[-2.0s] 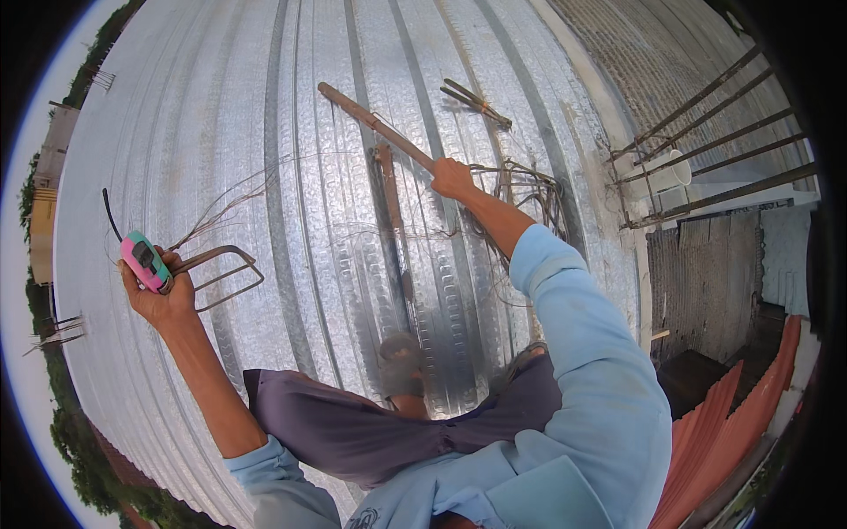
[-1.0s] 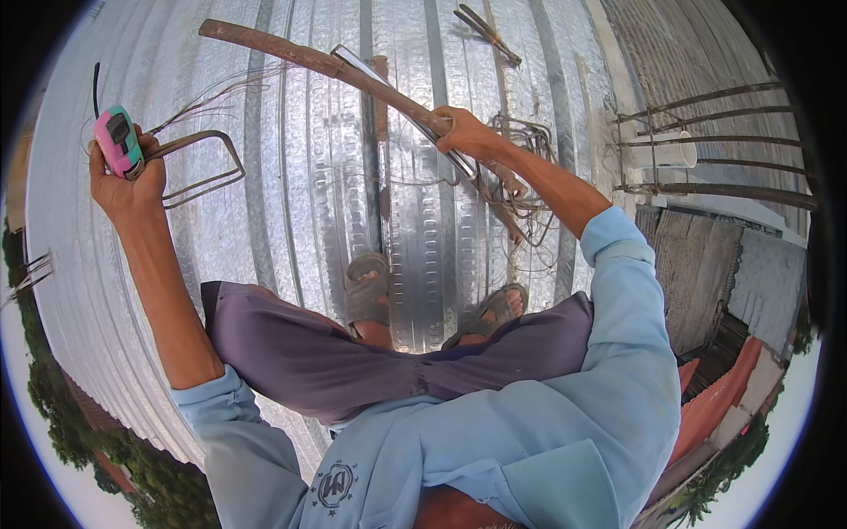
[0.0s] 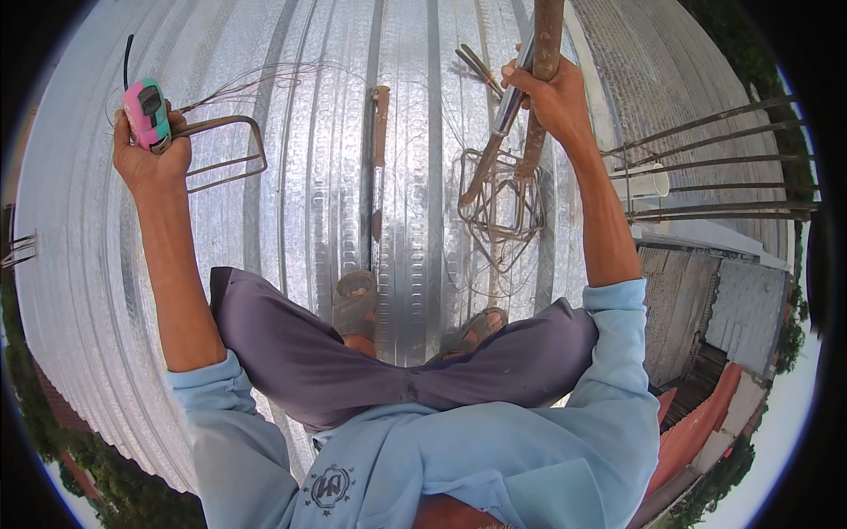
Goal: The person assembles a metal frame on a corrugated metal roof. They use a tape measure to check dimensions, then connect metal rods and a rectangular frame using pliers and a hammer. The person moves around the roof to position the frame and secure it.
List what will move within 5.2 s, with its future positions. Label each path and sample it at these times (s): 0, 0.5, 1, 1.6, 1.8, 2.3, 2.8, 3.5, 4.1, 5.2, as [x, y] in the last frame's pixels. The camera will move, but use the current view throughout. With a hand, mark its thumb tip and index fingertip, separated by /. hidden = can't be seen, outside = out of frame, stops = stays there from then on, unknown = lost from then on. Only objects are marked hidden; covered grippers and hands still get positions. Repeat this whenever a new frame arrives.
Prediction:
long brown stick: [545, 60] [520, 82] hidden hidden hidden [151, 118] [75, 77] [22, 212] hidden hidden
chrome-handled rebar bending tool: [504, 119] [559, 99] [672, 31] hidden hidden [249, 27] [110, 20] hidden hidden hidden
rectangular rebar stirrup: [218, 152] [213, 156] [68, 205] hidden hidden hidden hidden hidden hidden hidden
rectangular rebar stirrup: [221, 157] [215, 161] [70, 212] hidden hidden hidden hidden hidden hidden hidden
bundle of thin tie wire: [238, 87] [240, 90] [105, 124] hidden hidden hidden hidden hidden hidden hidden
right hand: [508, 76]/[513, 72] [553, 133]/[561, 107] [671, 22]/[673, 17] unknown

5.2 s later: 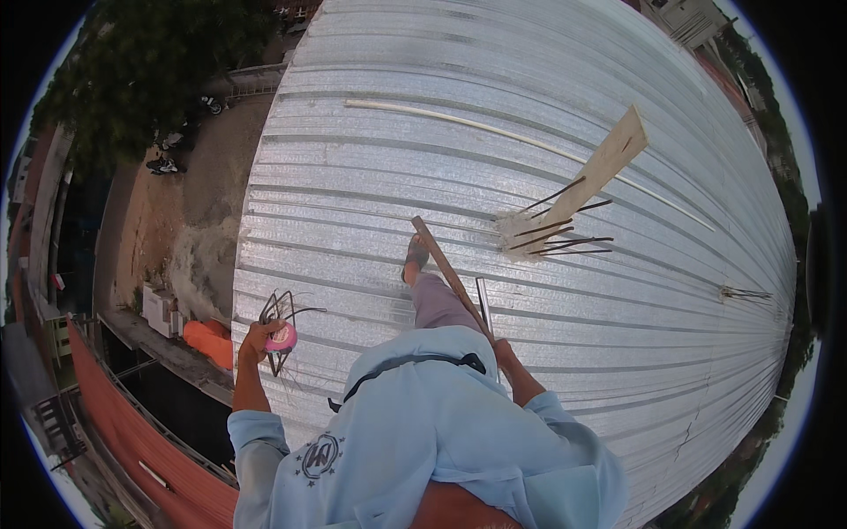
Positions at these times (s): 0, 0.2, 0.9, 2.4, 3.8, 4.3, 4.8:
pink and green tape measure: [281, 337] [282, 297] [297, 116] outside outside outside outside
long brown stick: [454, 282] [464, 241] [463, 92] outside outside outside outside
chrome-handled rebar bending tool: [486, 311] [493, 270] [488, 123] outside outside outside outside
rectangular rebar stirrup: [278, 332] [277, 298] [292, 120] outside outside outside outside
rectangular rebar stirrup: [281, 336] [280, 302] [293, 123] outside outside outside outside
bundle of thin tie wire: [285, 370] hidden hidden outside hidden outside hidden
left hand: [281, 321]/[284, 325] [282, 280]/[285, 286] [303, 106]/[305, 113] outside outside outside outside
right hand: [486, 350]/[494, 351] [488, 306]/[497, 307] [487, 134]/[490, 139] outside outside outside outside

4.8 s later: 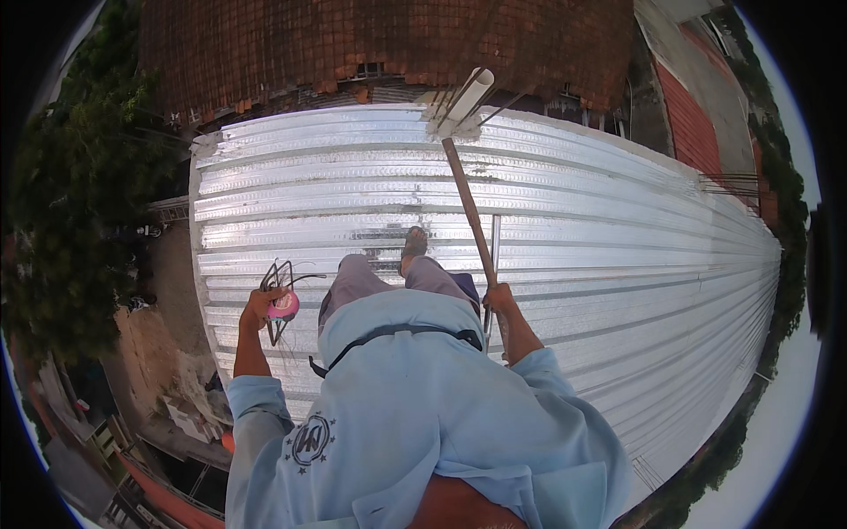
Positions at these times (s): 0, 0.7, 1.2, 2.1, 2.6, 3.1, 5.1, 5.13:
pink and green tape measure: [283, 304] [242, 218] [256, 124] [363, 87] [375, 100] [383, 119] [431, 153] [428, 149]
long brown stick: [472, 218] [417, 161] [409, 134] [430, 180] [441, 178] [436, 190] [396, 146] [396, 146]
chrome-handled rebar bending tool: [492, 275] [463, 233] [435, 210] [442, 243] [416, 264] [429, 237] hidden hidden
rectangular rebar stirrup: [278, 300] [237, 223] [250, 126] [351, 92] [363, 103] [374, 116] [391, 151] [391, 151]
rectangular rebar stirrup: [281, 304] [238, 227] [250, 130] [352, 94] [363, 105] [374, 118] [392, 153] [392, 153]
bundle of thin tie wire: hidden hidden [236, 142] [344, 96] [356, 108] [366, 125] hidden hidden
left hand: [284, 288]/[287, 291] [245, 204]/[247, 209] [266, 114]/[262, 117] [372, 81]/[367, 84] [383, 93]/[378, 97] [390, 112]/[386, 115] [420, 148]/[418, 153] [420, 141]/[418, 148]
right hand: [486, 297]/[490, 299] [460, 243]/[466, 244] [433, 217]/[438, 221] [438, 243]/[443, 242] [423, 248]/[428, 248] [417, 244]/[421, 247] [440, 148]/[435, 148] [436, 143]/[431, 144]

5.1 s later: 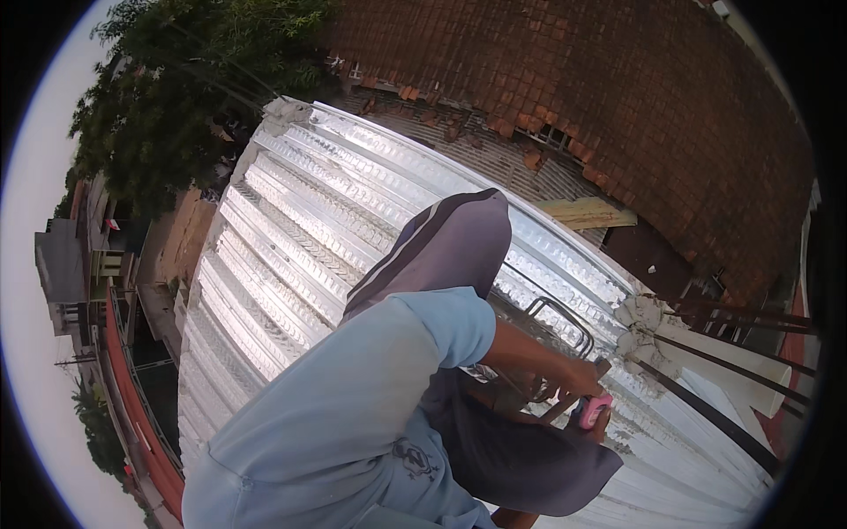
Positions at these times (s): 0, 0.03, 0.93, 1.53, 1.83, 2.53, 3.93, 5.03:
pink and green tape measure: [594, 411] [597, 403] [629, 258] [576, 337] [527, 278] [412, 163] [433, 204] [639, 377]
left hand: [588, 398]/[578, 394] [599, 389]/[586, 388] [617, 246]/[602, 245] [305, 142]/[305, 146] [334, 151]/[331, 154] [312, 133]/[308, 133] [334, 150]/[331, 154] [323, 155]/[322, 150]
right hand: [612, 409]/[605, 395] [614, 399]/[607, 385] [613, 267]/[635, 231] [586, 337]/[588, 326] [491, 248]/[490, 245] [347, 146]/[380, 157] [396, 183]/[420, 185] [629, 390]/[639, 372]

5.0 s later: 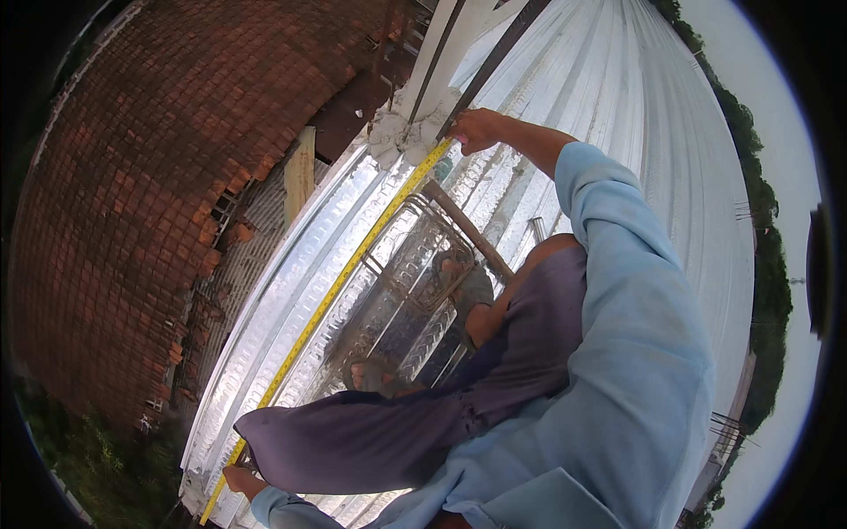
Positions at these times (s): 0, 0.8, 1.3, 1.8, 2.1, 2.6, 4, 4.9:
pink and green tape measure: [454, 139] [450, 140] [459, 140] [439, 175] [444, 167] [451, 157] [461, 248] hidden
left hand: [238, 468]/[233, 469] [238, 471]/[236, 472] [238, 463]/[234, 466] [228, 460]/[233, 461] [232, 459]/[233, 460] [246, 476]/[246, 479] [357, 268]/[343, 266] [366, 254]/[356, 245]
right hand: [469, 149]/[449, 138] [462, 153]/[443, 139] [464, 151]/[447, 136] [475, 145]/[465, 135] [465, 132]/[458, 123] [467, 169]/[454, 155] [460, 245]/[450, 244] [542, 226]/[546, 220]

